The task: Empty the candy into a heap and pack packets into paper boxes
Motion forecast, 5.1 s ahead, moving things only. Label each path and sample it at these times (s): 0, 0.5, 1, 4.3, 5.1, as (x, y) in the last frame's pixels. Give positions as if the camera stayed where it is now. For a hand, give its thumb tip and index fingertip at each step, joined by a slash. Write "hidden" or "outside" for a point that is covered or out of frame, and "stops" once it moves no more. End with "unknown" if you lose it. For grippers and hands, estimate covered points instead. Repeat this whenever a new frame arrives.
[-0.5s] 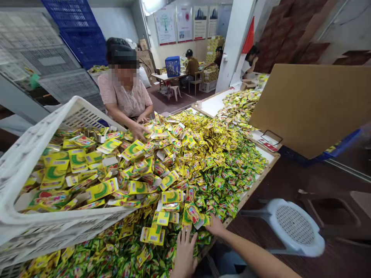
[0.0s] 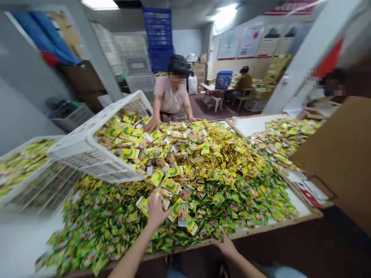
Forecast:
left hand: (169, 207)/(163, 193) (156, 170)/(145, 163) (166, 160)/(154, 151) unknown
right hand: (216, 238)/(216, 229) (161, 172)/(160, 158) (161, 161)/(159, 151) unknown

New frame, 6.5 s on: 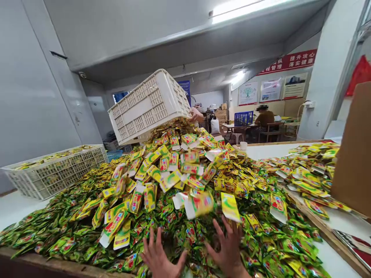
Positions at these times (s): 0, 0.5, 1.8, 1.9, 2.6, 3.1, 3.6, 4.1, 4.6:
yellow paper candy box: hidden hidden (232, 237) (235, 241) outside (271, 251) (270, 259) (270, 259) (274, 264)
bunch of small candy packets: hidden hidden hidden hidden hidden hidden hidden (307, 239) (293, 245)
left hand: (180, 243)/(158, 227) (172, 220)/(149, 213) (185, 244)/(184, 241) (186, 246)/(186, 244) outside (266, 262)/(264, 244) (255, 221)/(257, 222) (259, 208)/(262, 211) (280, 235)/(281, 242)
right hand: (206, 237)/(212, 219) (194, 205)/(200, 190) (224, 239)/(236, 220) (228, 244)/(241, 225) outside/(318, 273) (292, 238)/(292, 227) (297, 244)/(290, 231) (309, 244)/(297, 234) (307, 240)/(291, 241)

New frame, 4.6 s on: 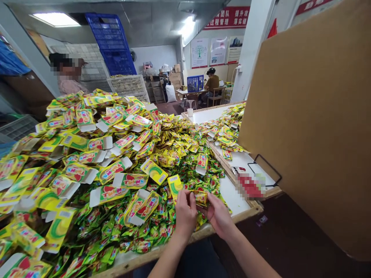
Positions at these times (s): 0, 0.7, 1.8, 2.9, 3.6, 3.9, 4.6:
yellow paper candy box: (176, 187) (185, 190) (194, 191) stops
bunch of small candy packets: (199, 198) (230, 206) (206, 200) hidden hidden hidden hidden
left hand: (191, 194)/(193, 198) (191, 220)/(186, 206) (200, 215)/(191, 203) (190, 210)/(187, 200) (187, 206)/(188, 200) (181, 208)/(182, 204) (185, 219)/(184, 211)
right hand: (206, 192)/(200, 194) (228, 207)/(226, 203) (204, 205)/(206, 203) (197, 203)/(192, 205) (197, 205)/(193, 205) (200, 205)/(205, 189) unknown

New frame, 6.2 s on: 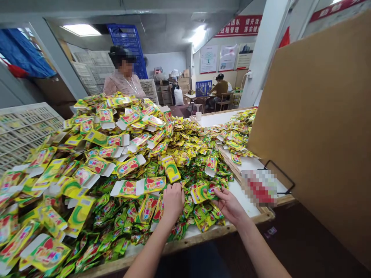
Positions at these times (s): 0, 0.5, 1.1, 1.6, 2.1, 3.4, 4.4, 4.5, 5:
yellow paper candy box: (159, 212) (159, 212) (164, 200) (186, 201) (190, 209) (190, 201) hidden hidden hidden
bunch of small candy packets: (216, 188) (196, 201) (201, 213) (204, 208) (214, 195) hidden hidden hidden hidden
bunch of small candy packets: hidden hidden hidden hidden hidden hidden hidden (195, 168) (210, 166)
left hand: (180, 190)/(182, 192) (193, 218)/(199, 214) (174, 201)/(159, 190) (182, 211)/(173, 200) (192, 217)/(186, 205) (195, 211)/(184, 194) (192, 219)/(193, 214) (183, 195)/(185, 191) (174, 157)/(178, 159)
right hand: (213, 190)/(213, 189) (200, 196)/(197, 199) (199, 217)/(196, 209) (201, 209)/(199, 204) (210, 199)/(209, 194) (193, 202)/(192, 203) (201, 163)/(201, 159) (193, 170)/(192, 168) (205, 168)/(207, 170)

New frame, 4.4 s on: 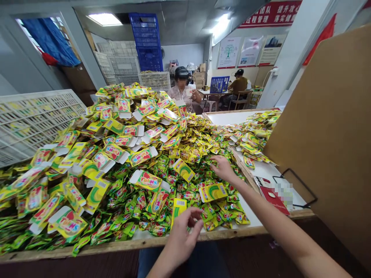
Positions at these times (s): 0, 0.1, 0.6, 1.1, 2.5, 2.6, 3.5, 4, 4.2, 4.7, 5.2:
yellow paper candy box: (179, 213) (179, 213) (179, 213) (179, 213) (179, 213) (179, 213) (186, 196) (200, 213) (203, 213) (204, 211) (200, 202)
bunch of small candy packets: hidden (205, 166) (223, 167) (210, 191) (202, 198) (201, 205) (230, 211) (211, 201) (211, 203) hidden hidden
left hand: (200, 217)/(201, 211) (193, 191)/(195, 188) (186, 152)/(189, 155) (203, 196)/(207, 196) (199, 200)/(193, 202) (201, 203)/(194, 207) (183, 201)/(182, 187) (202, 217)/(198, 201) (204, 218)/(200, 202) (208, 217)/(199, 198) (200, 204)/(192, 193)
right hand: (212, 161)/(212, 157) (203, 168)/(202, 166) (218, 167)/(219, 170) (217, 198)/(213, 186) (210, 199)/(206, 198) (210, 201)/(202, 202) (229, 207)/(227, 204) (212, 208)/(209, 201) (209, 209)/(209, 203) (204, 205)/(205, 203) (202, 202)/(199, 200)

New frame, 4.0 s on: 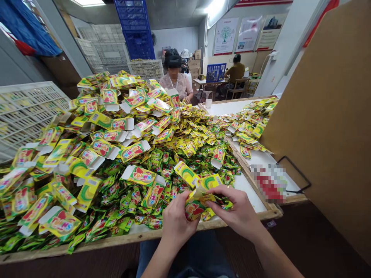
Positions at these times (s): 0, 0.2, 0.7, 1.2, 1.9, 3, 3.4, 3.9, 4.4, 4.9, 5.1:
yellow paper candy box: (194, 207) (196, 207) (196, 206) (190, 197) (259, 118) hidden hidden hidden hidden hidden hidden
yellow paper candy box: (154, 192) (154, 192) (154, 192) (154, 192) (154, 192) (154, 192) (154, 192) (154, 192) (159, 188) (177, 197) (179, 203)
bunch of small candy packets: hidden hidden hidden hidden hidden (208, 171) (198, 193) (192, 197) (206, 199) (208, 186) (192, 189)
left hand: (197, 209)/(193, 194) (199, 210)/(195, 194) (203, 210)/(193, 191) (194, 198)/(186, 186) (189, 222)/(187, 210) (169, 175)/(171, 170) (197, 206)/(202, 198) (189, 200)/(186, 204) (160, 194)/(150, 188) (180, 204)/(171, 191) (184, 208)/(174, 193)
right hand: (206, 201)/(203, 194) (203, 202)/(203, 196) (198, 198)/(199, 196) (196, 196)/(194, 193) (259, 129)/(261, 130) (207, 167)/(206, 169) (200, 189)/(194, 189) (191, 201)/(189, 196) (203, 197)/(203, 193) (205, 189)/(207, 182) (194, 193)/(196, 188)

